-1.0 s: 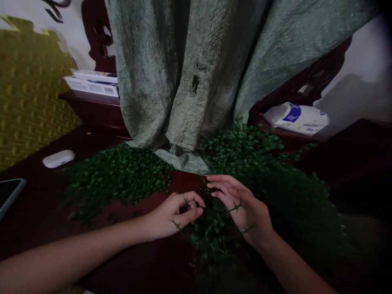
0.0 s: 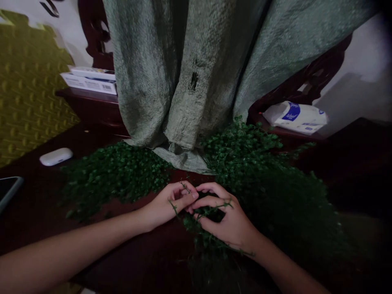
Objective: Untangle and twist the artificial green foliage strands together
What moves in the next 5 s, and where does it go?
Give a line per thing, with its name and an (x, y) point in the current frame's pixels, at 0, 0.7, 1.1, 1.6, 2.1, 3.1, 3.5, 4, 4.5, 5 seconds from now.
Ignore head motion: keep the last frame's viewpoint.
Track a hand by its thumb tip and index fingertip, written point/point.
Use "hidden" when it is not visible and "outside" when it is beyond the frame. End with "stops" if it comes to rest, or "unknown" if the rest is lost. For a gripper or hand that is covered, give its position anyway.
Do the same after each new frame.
artificial green foliage sprig with thin branching stems: (205, 225) (208, 226) (205, 227) (208, 226) (208, 229) (198, 247) (196, 248) (208, 233) (210, 232) (209, 230)
left hand: (201, 194)/(197, 198) (202, 207)/(200, 205) (200, 204)/(198, 204) (202, 204)/(198, 206) (202, 207)/(199, 211) (195, 231)/(187, 231) (192, 231)/(187, 232) (192, 225)/(192, 227) (196, 227)/(193, 226) (200, 214)/(203, 213)
right hand: (198, 214)/(191, 212) (206, 205)/(200, 203) (208, 211)/(199, 201) (204, 204)/(196, 201) (206, 208)/(201, 208) (203, 231)/(201, 237) (206, 231)/(209, 236) (204, 200)/(202, 199) (207, 192)/(210, 191) (206, 195)/(206, 203)

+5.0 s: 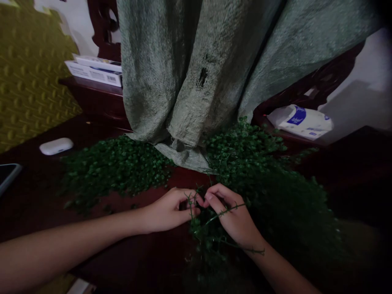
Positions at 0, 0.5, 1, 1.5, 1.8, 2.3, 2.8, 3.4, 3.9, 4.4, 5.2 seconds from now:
artificial green foliage sprig with thin branching stems: (208, 229) (205, 230) (204, 233) (203, 235) (202, 235) (197, 234) (205, 225) (206, 225) (206, 225) (205, 217) (206, 224)
left hand: (200, 212)/(203, 211) (197, 205)/(197, 199) (196, 210)/(192, 206) (193, 210)/(190, 207) (195, 210)/(188, 202) (193, 208)/(184, 196) (193, 208)/(187, 202) (194, 210)/(192, 206) (196, 210)/(193, 204) (195, 196)/(194, 190) (201, 206)/(200, 198)
right hand: (207, 194)/(206, 202) (202, 208)/(200, 204) (202, 209)/(200, 209) (202, 211)/(196, 212) (202, 211)/(196, 211) (202, 210)/(193, 208) (215, 195)/(210, 191) (214, 197)/(218, 205) (212, 193)/(205, 187) (212, 203)/(209, 192) (204, 198)/(215, 189)

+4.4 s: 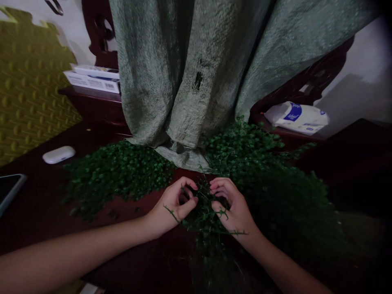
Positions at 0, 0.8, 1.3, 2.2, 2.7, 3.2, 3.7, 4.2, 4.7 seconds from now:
artificial green foliage sprig with thin branching stems: (208, 216) (209, 224) (207, 226) (204, 224) (204, 226) (203, 227) (201, 230) (200, 234) (198, 237)
left hand: (198, 197)/(196, 191) (204, 206)/(202, 198) (205, 208)/(202, 205) (202, 197)/(203, 201) (201, 198)/(200, 204) (201, 198)/(200, 204) (200, 203)/(199, 211) (197, 208)/(197, 214) (197, 209)/(195, 219)
right hand: (214, 203)/(211, 192) (206, 197)/(216, 188) (201, 203)/(205, 200) (206, 192)/(209, 197) (204, 202)/(203, 201) (205, 203)/(204, 205) (206, 206)/(202, 207) (207, 209)/(202, 212) (207, 210)/(199, 212)

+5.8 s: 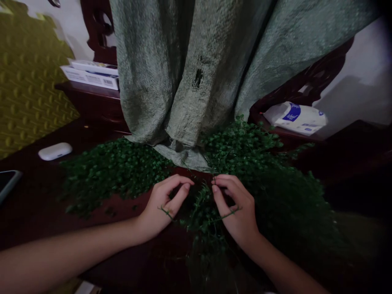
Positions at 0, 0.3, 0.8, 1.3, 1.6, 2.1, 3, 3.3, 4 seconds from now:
artificial green foliage sprig with thin branching stems: (204, 215) (203, 211) (201, 214) (199, 226) (198, 226) (198, 226) (196, 229) (195, 226) (196, 233)
left hand: (188, 184)/(193, 187) (177, 172)/(180, 164) (190, 187)/(195, 188) (203, 216)/(198, 207) (199, 205)/(199, 209) (196, 202)/(197, 207) (197, 204)/(197, 208) (197, 201)/(198, 207) (195, 202)/(193, 211)
right hand: (216, 187)/(211, 186) (218, 181)/(217, 181) (211, 184)/(211, 183) (202, 198)/(209, 199) (199, 201)/(207, 202) (202, 206)/(202, 201) (205, 205)/(202, 209) (206, 204)/(201, 207) (202, 208)/(200, 209)

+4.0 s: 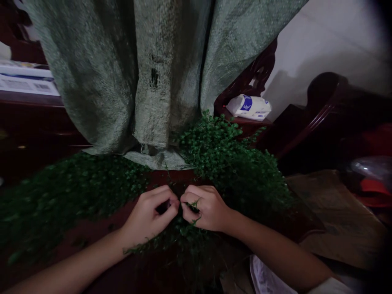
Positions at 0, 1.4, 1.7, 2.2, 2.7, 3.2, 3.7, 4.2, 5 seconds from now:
artificial green foliage sprig with thin branching stems: (181, 230) (186, 202) (187, 203) (185, 205) (186, 200) (182, 202) (182, 201) (182, 205) (178, 213)
left hand: (175, 202)/(175, 211) (149, 166)/(151, 162) (149, 170)/(158, 167) (146, 173)/(153, 174) (165, 181)/(167, 178) (171, 186)/(175, 176) (172, 192)/(170, 188) (173, 184)/(171, 183) (172, 190)/(162, 191)
right hand: (184, 205)/(182, 207) (189, 177)/(187, 178) (197, 180)/(195, 179) (184, 202)/(185, 190) (174, 184)/(169, 179) (169, 186)/(177, 179) (174, 182)/(178, 176) (169, 191)/(173, 187) (170, 193)/(174, 202)

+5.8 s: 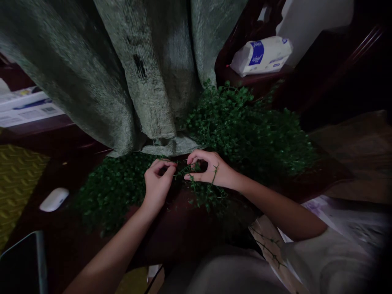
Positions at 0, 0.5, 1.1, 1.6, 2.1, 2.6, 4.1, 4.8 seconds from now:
artificial green foliage sprig with thin branching stems: (203, 186) (205, 185) (205, 186) (205, 189) (203, 193) (202, 196) (208, 188) (217, 175)
left hand: (174, 166)/(177, 167) (183, 167)/(182, 164) (187, 169)/(186, 169) (184, 172)/(184, 174) (186, 177)/(183, 181) (193, 185)/(185, 189) (190, 173)/(194, 180) (169, 155)/(176, 152)
right hand: (186, 179)/(189, 167) (194, 167)/(190, 166) (187, 175)/(190, 171) (190, 175)/(191, 177) (188, 181)/(195, 184) (196, 189)/(204, 190) (191, 171)/(192, 172) (200, 138)/(204, 139)

